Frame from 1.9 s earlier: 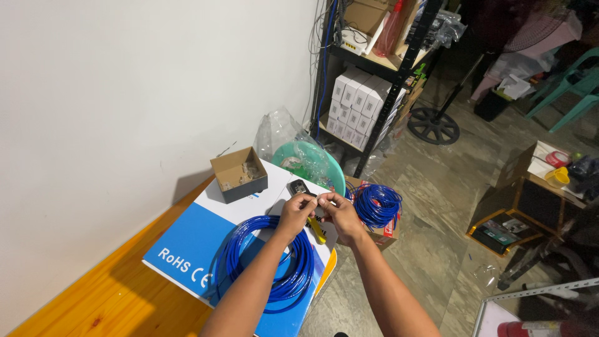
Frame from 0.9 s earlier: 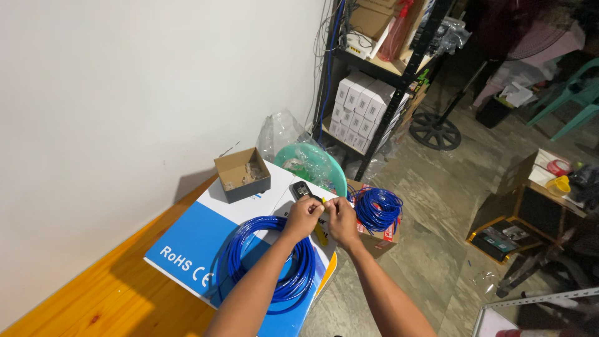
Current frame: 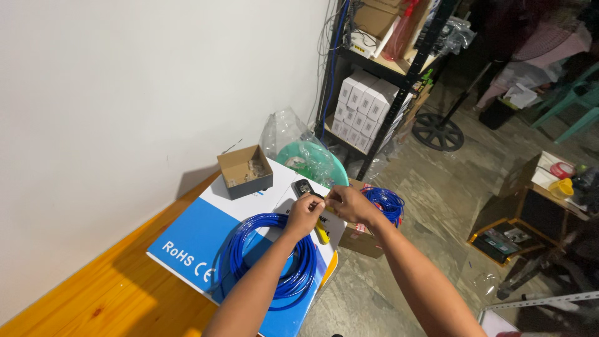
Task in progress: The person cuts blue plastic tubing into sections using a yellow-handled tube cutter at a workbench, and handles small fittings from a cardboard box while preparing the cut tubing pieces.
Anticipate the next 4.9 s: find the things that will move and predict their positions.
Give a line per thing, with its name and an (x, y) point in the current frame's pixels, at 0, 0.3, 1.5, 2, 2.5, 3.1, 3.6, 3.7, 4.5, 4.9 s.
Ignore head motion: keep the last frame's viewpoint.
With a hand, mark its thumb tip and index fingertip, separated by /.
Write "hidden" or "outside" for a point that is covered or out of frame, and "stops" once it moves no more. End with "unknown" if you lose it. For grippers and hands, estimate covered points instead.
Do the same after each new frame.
yellow-handled cutting tool: (317, 208) (317, 208) (317, 208) (317, 208) (317, 208) (317, 208) (317, 208) (317, 208) (319, 205) (337, 205)
right hand: (325, 202)/(328, 201) (330, 203)/(330, 202) (325, 201)/(325, 202) (326, 199)/(325, 205) (324, 197)/(329, 198) (338, 191)/(326, 197) (326, 196)/(323, 202) (323, 196)/(321, 204) (319, 224)/(341, 196) (337, 212)/(335, 215)

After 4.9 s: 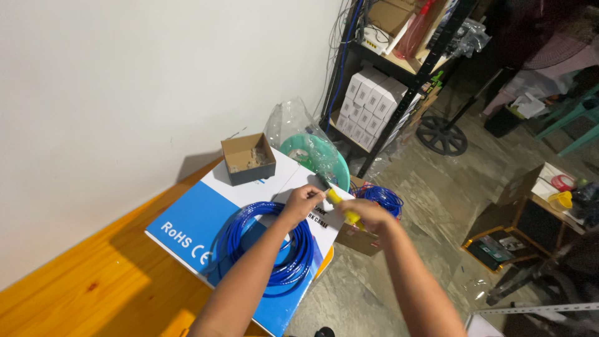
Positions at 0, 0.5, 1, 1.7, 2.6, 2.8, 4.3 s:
yellow-handled cutting tool: (337, 199) (363, 208) (350, 202) (360, 211) (361, 219) stops
left hand: (323, 196)/(323, 198) (335, 205)/(333, 205) (335, 204)/(334, 205) (349, 212)/(348, 211) (353, 220)/(351, 217) stops
right hand: (336, 207)/(334, 210) (364, 231)/(352, 213) (345, 218)/(342, 216) (357, 230)/(349, 222) (357, 237)/(353, 226) (355, 236)/(352, 227) (351, 231)/(350, 228)

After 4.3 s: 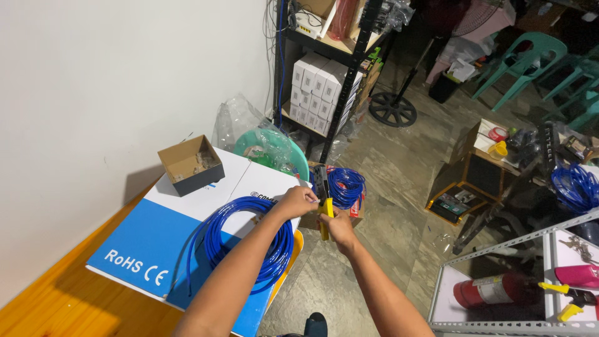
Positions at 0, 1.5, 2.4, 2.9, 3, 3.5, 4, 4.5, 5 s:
yellow-handled cutting tool: (326, 200) (323, 200) (324, 199) (325, 199) (325, 200) (326, 199) (327, 199) (326, 200) (346, 198)
left hand: (317, 206)/(315, 201) (314, 202)/(313, 203) (315, 203)/(315, 202) (317, 203)/(316, 203) (317, 204)/(316, 203) (316, 200)/(314, 201) (318, 201)/(314, 201) (317, 203)/(315, 202) (312, 193)/(312, 192)
right hand: (319, 216)/(318, 213) (317, 217)/(315, 211) (319, 216)/(319, 213) (320, 217)/(321, 214) (318, 215)/(318, 214) (318, 213)/(319, 212) (317, 212)/(318, 214) (319, 215)/(319, 216) (338, 211)/(335, 212)

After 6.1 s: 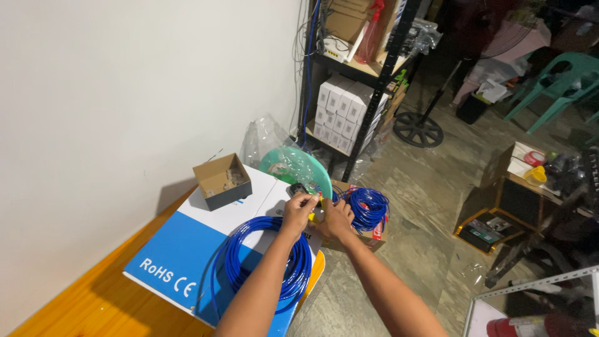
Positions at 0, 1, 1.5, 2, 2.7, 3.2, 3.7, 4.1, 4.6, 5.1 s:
large coil of blue cable: (268, 261) (269, 263) (271, 260) (271, 262) (281, 268) (276, 273) (274, 269) (271, 266) (263, 265) (261, 265)
small clear connector: hidden hidden hidden hidden hidden hidden hidden (311, 171) (311, 191) (309, 193)
right hand: (309, 228)/(326, 198) (319, 195)/(319, 195) (318, 189)/(323, 192) (323, 193)/(327, 196) (244, 183)/(242, 180) (241, 187)/(237, 187) (228, 180)/(227, 176) (315, 166)/(313, 161) (319, 189)/(316, 182) (320, 193)/(316, 185)

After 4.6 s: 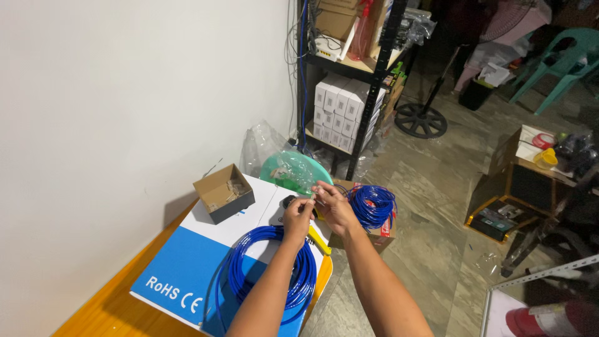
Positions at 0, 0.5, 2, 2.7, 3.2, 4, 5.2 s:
right hand: (322, 191)/(318, 183) (323, 195)/(318, 186) (317, 192)/(311, 187) (317, 193)/(310, 188) (317, 196)/(309, 191) stops

